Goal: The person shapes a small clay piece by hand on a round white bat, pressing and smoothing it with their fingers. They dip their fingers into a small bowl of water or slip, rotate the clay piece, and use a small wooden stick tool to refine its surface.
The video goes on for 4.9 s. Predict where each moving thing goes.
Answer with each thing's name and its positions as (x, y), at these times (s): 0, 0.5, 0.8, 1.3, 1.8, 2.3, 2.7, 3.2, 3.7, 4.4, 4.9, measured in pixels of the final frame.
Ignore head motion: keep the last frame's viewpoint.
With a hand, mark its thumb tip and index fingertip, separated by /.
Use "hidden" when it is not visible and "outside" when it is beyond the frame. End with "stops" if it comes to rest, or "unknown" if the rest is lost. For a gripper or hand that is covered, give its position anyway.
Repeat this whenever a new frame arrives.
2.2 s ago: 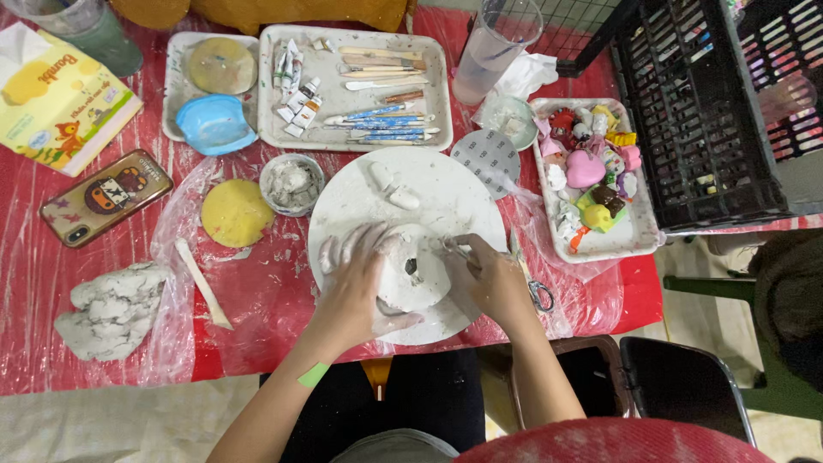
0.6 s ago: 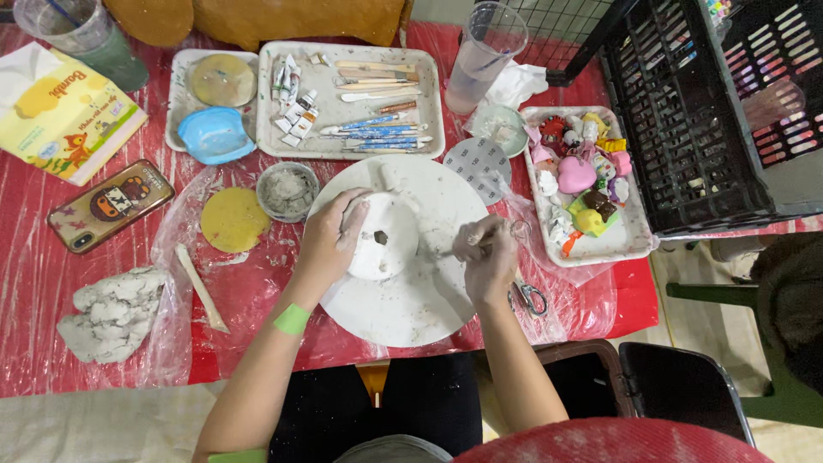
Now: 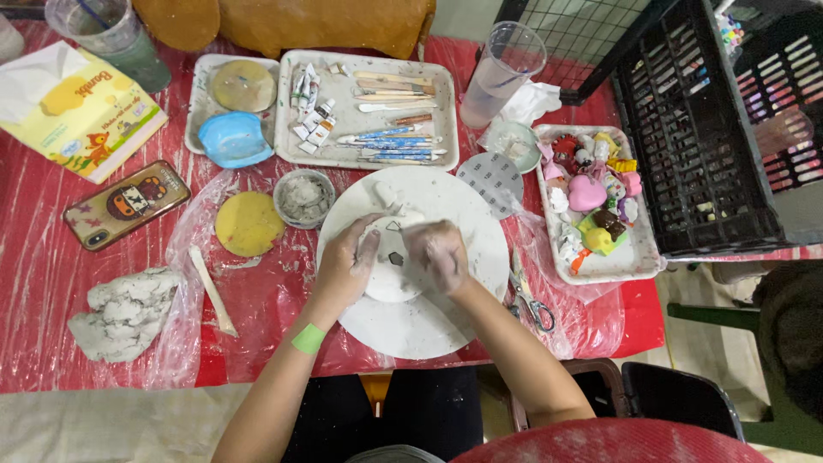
wire loop carving tool: (420, 239) (450, 258) (454, 272) (461, 287) (470, 262) (453, 250) (467, 262) (456, 249) (437, 251) (463, 285) (463, 273)
left hand: (375, 233)/(379, 215) (375, 238)/(384, 222) (377, 238)/(386, 223) (376, 241)/(382, 225) (399, 235)/(404, 215) (388, 231)/(389, 217) (389, 226)/(391, 214) (388, 233)/(389, 220) (383, 234)/(384, 218) (388, 231)/(390, 220) (388, 234)/(393, 221)
right hand: (434, 241)/(427, 262) (486, 251)/(459, 282) (480, 249)/(455, 279) (472, 243)/(454, 276) (517, 250)/(484, 286) (489, 238)/(459, 273) (494, 242)/(471, 278) (483, 235)/(460, 267) (456, 238)/(436, 259) (483, 275)/(464, 311) (477, 255)/(458, 283)

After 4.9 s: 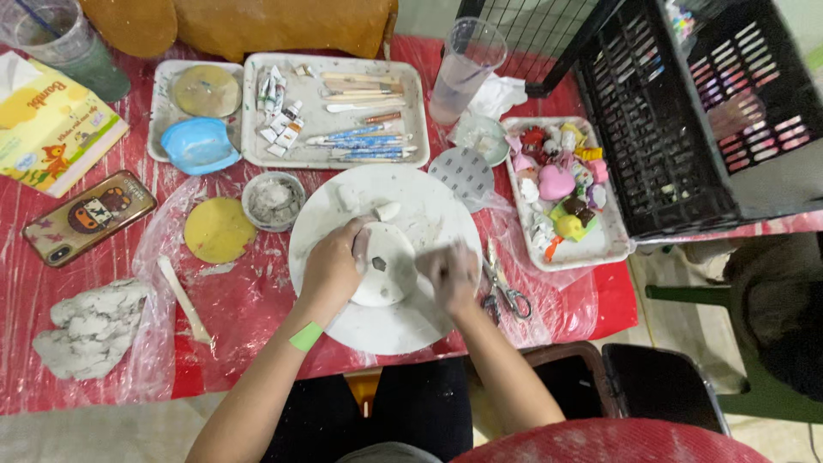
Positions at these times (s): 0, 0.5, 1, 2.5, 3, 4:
wire loop carving tool: (444, 268) (412, 295) (435, 275) (423, 258) (419, 261) (457, 249)
right hand: (455, 249)/(439, 278) (403, 294)/(405, 301) (438, 252)/(428, 285) (434, 247)/(422, 257) (430, 241)/(425, 274) (496, 231)/(471, 263)

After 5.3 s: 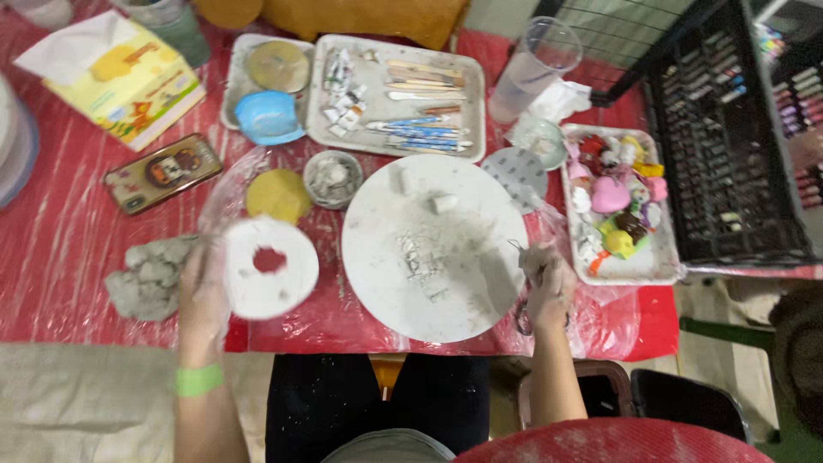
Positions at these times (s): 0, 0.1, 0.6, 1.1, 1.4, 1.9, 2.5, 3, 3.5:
white clay piece with a center hole: (269, 266) (274, 306) (290, 305) stops
wire loop carving tool: (531, 261) (529, 270) (496, 293) (492, 299) (492, 302) (490, 305) stops
flat round yellow sponge: (279, 197) (279, 197) (279, 197) (283, 199) (294, 182) stops
left hand: (218, 245)/(231, 234) (246, 269)/(263, 261) (283, 272)/(282, 263) (274, 230)/(273, 208) (258, 194)/(263, 187) (269, 252)/(273, 244) (274, 235)/(285, 227) (279, 242)/(291, 234) (283, 242)/(286, 241)
right hand: (557, 253)/(534, 272) (530, 269)/(521, 282) (489, 268)/(494, 274) (486, 273)/(492, 283) (486, 275)/(491, 288) stops

